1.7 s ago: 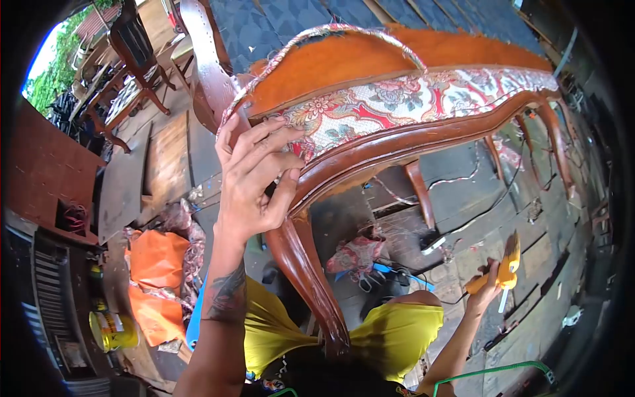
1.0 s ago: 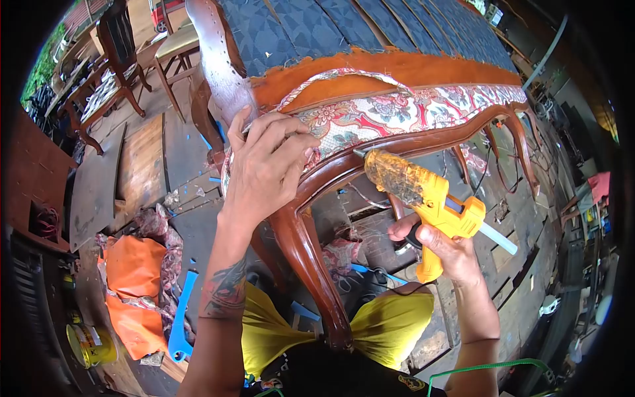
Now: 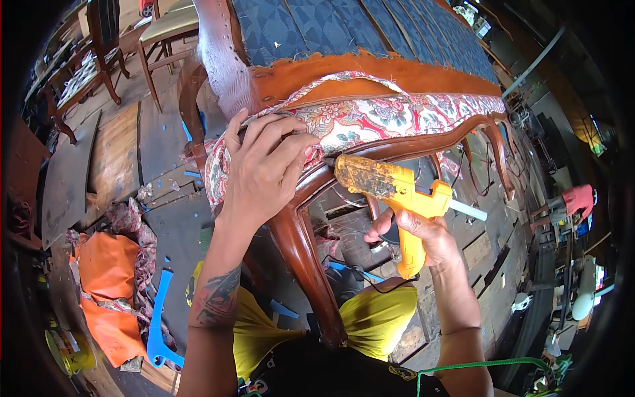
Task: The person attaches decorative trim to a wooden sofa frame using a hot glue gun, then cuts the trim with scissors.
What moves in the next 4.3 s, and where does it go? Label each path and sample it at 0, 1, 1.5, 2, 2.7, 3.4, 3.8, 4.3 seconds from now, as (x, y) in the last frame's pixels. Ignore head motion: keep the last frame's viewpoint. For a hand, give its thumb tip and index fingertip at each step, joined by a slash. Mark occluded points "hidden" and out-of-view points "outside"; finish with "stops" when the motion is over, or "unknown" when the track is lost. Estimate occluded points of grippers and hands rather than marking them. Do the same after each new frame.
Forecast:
left hand: (301, 151)/(310, 141) (300, 150)/(309, 142) (302, 150)/(310, 142) (300, 150)/(310, 142) (300, 149)/(309, 143) (300, 150)/(308, 142) (310, 165)/(305, 154) (371, 187)/(392, 205)
right hand: (400, 215)/(383, 209) (400, 206)/(380, 206) (386, 218)/(382, 212) (386, 219)/(383, 211) (385, 220)/(381, 206) (384, 221)/(382, 215) (384, 221)/(383, 211) (391, 217)/(386, 213)

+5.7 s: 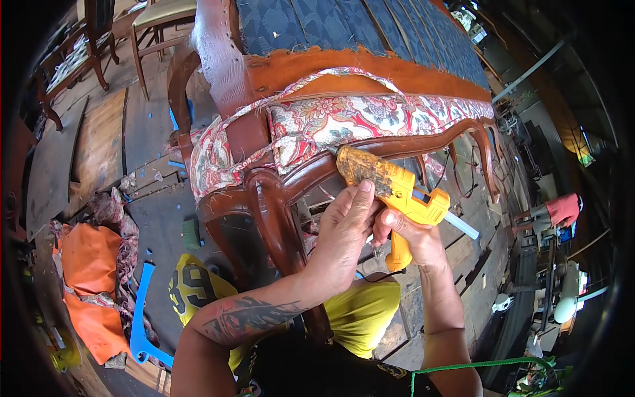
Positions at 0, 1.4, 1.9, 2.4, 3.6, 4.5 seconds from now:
yellow hot glue gun: (399, 189) (406, 187) (410, 186) (413, 185) (470, 190) (370, 293)
left hand: (362, 183)/(381, 195) (373, 180)/(389, 196) (377, 178)/(395, 195) (377, 174)/(399, 192) (387, 221)/(410, 231) (313, 270)/(304, 248)
right hand: (381, 215)/(378, 206) (390, 210)/(386, 207) (395, 207)/(389, 202) (399, 205)/(390, 196) (439, 213)/(443, 204) (372, 280)/(381, 284)

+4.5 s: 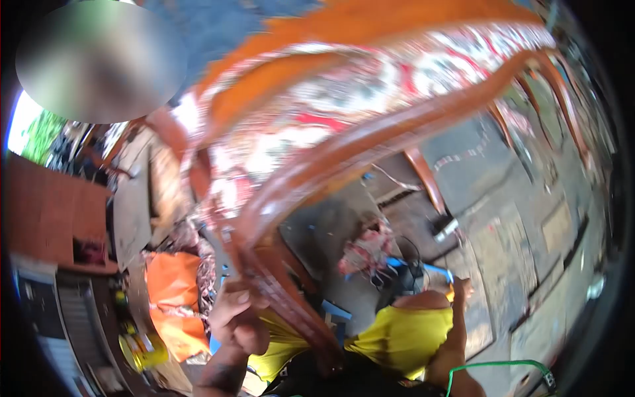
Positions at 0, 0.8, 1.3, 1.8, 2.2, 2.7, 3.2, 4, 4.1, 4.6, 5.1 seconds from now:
floral fabric trim cord: (298, 49) (229, 26) outside (304, 139) (315, 135) (314, 120) (330, 125) (314, 139) (315, 142) (314, 148) (313, 150)
left hand: (246, 328)/(248, 303) (102, 164)/(106, 149) (70, 91)/(87, 83) (230, 199)/(228, 191) (237, 200)/(231, 195) (235, 164)/(239, 150) (245, 168)/(241, 159) (237, 201)/(229, 194) (238, 203)/(231, 195) (239, 207)/(236, 192) (238, 207)/(235, 197)
right hand: (454, 276)/(465, 280) (218, 246)/(180, 229) (227, 180)/(222, 154) (242, 160)/(243, 153) (262, 151)/(263, 139) (265, 143)/(244, 148) (250, 143)/(262, 139) (284, 147)/(260, 144) (290, 147)/(264, 146) (306, 148)/(269, 151) (302, 162)/(264, 162)

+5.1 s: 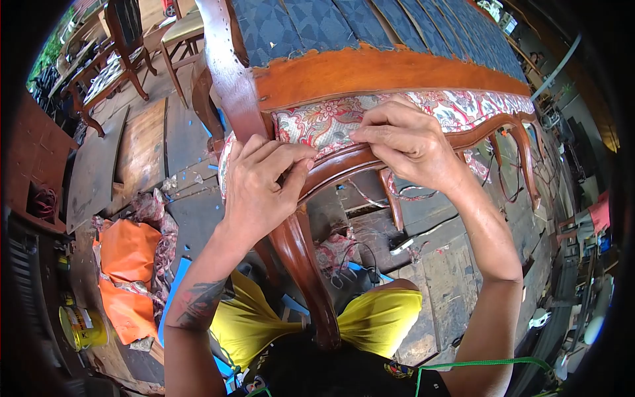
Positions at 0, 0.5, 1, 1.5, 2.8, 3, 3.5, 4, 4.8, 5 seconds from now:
left hand: (306, 164)/(308, 156) (304, 158)/(310, 152) (307, 157)/(311, 154) (305, 162)/(318, 155) (308, 162)/(323, 151) (310, 159)/(327, 148) stops
right hand: (374, 144)/(357, 134) (376, 152)/(360, 140) (373, 147)/(359, 136) (370, 149)/(359, 137) (373, 152)/(360, 140) (373, 152)/(359, 139) (370, 150)/(361, 139) (375, 157)/(361, 139) stops

